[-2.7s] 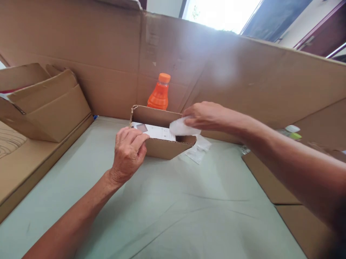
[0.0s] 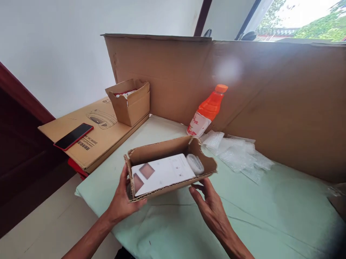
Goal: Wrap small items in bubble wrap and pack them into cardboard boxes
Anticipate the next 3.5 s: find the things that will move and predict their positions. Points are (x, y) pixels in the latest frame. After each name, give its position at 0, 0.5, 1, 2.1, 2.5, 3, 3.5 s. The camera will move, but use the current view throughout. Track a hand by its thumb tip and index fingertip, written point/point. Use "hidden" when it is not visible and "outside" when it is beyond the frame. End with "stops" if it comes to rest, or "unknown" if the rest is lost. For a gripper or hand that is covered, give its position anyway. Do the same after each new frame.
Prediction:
cardboard box with white package: (167, 171) (85, 131) (109, 129) stops
cardboard box with red snack packets: hidden hidden hidden hidden (226, 231) (201, 177) (186, 137)
right hand: (189, 183)/(189, 172) (145, 167)/(140, 153) (156, 179)/(151, 172) unknown

